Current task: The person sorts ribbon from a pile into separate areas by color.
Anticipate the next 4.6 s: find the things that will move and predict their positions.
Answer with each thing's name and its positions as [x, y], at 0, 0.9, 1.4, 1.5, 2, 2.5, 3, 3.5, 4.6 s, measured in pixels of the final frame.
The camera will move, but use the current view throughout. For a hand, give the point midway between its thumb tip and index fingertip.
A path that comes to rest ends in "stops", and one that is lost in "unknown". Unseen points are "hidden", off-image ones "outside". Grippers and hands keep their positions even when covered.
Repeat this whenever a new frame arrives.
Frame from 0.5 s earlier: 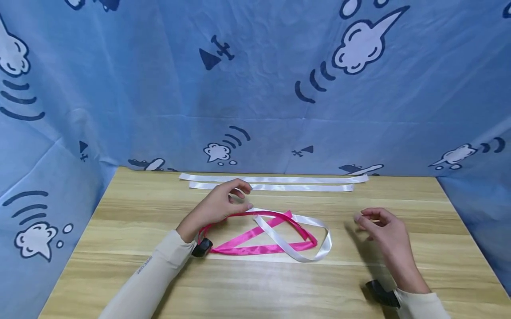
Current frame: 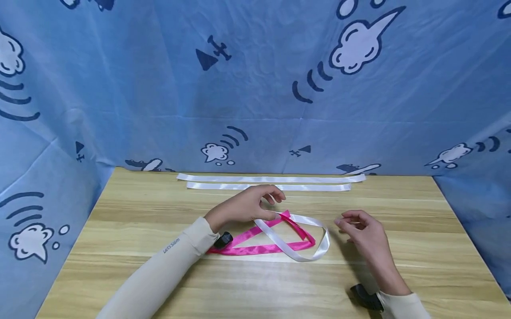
white satin ribbon: [317, 223] [314, 222] [313, 225] [313, 225] [316, 226] [318, 223] [320, 217] [325, 209] [313, 202]
left hand: [290, 209] [312, 219] [307, 220] [306, 222] [306, 223] [308, 225] [307, 216] [307, 209] [279, 199]
right hand: [346, 217] [332, 223] [332, 228] [333, 229] [337, 225] [339, 221] [343, 215] [350, 207] [348, 201]

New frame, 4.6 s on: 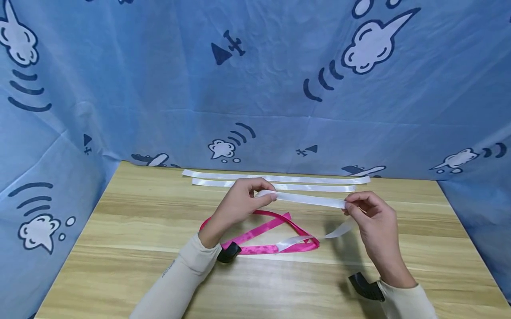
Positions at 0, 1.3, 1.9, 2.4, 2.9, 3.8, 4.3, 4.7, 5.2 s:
white satin ribbon: [319, 201] [299, 195] [289, 195] [283, 193] [279, 196] stops
left hand: [286, 197] [233, 189] [212, 186] [199, 188] [193, 192] [187, 192] [185, 192] [182, 191] [178, 191]
right hand: [354, 201] [365, 198] [369, 198] [376, 196] [382, 196] [388, 196] stops

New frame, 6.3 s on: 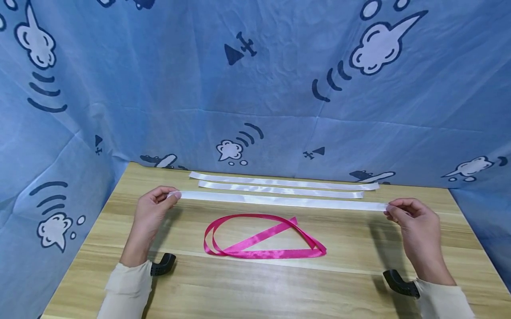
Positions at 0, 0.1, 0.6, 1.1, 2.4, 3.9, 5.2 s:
left hand: [190, 193] [190, 193] [193, 190] [199, 188] [205, 188] [192, 199] [223, 226]
right hand: [396, 204] [395, 203] [385, 198] [379, 200] [378, 205] [389, 204] [330, 208]

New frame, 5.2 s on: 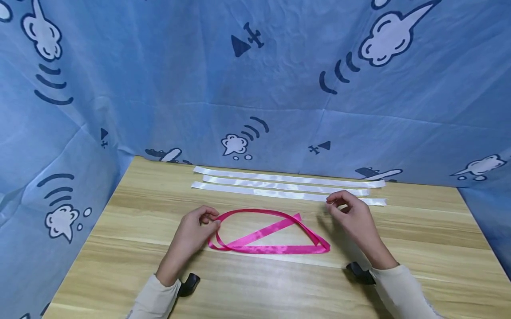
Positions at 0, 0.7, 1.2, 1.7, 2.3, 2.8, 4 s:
right hand: [335, 203] [308, 206] [305, 207] [299, 208] [280, 211] [281, 212] [316, 209]

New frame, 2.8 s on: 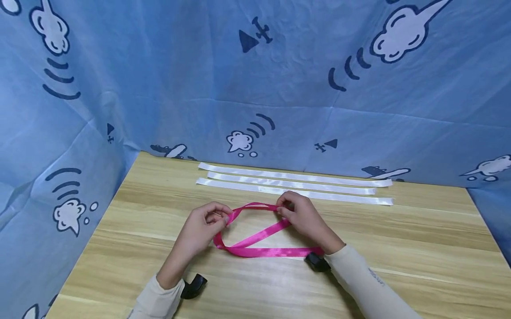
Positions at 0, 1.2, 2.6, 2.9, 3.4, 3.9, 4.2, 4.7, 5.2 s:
pink satin ribbon: [259, 207] [271, 212] [288, 212] [288, 212] [287, 210] [285, 209] [284, 209] stops
left hand: [238, 217] [238, 216] [214, 210] [209, 207] [198, 203] [184, 200] [179, 199] [169, 197] [160, 195]
right hand: [285, 210] [322, 207] [382, 211] [388, 212] [397, 213] [405, 213] [407, 214] [411, 215] [416, 216]

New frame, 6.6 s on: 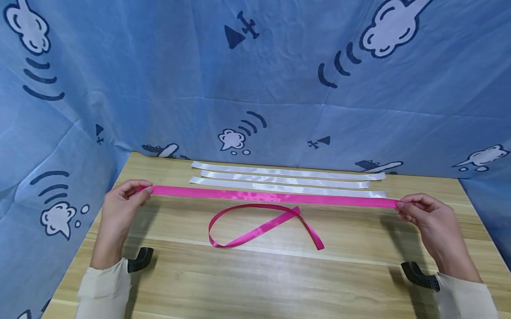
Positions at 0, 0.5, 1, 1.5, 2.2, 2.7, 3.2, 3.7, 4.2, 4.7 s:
left hand: [162, 187] [172, 184] [183, 185] [188, 184] [190, 185] [180, 185] [172, 186] [167, 183] [170, 185] [180, 193]
right hand: [407, 201] [397, 200] [391, 201] [392, 202] [394, 204] [402, 202] [403, 198] [408, 195] [414, 194] [402, 187]

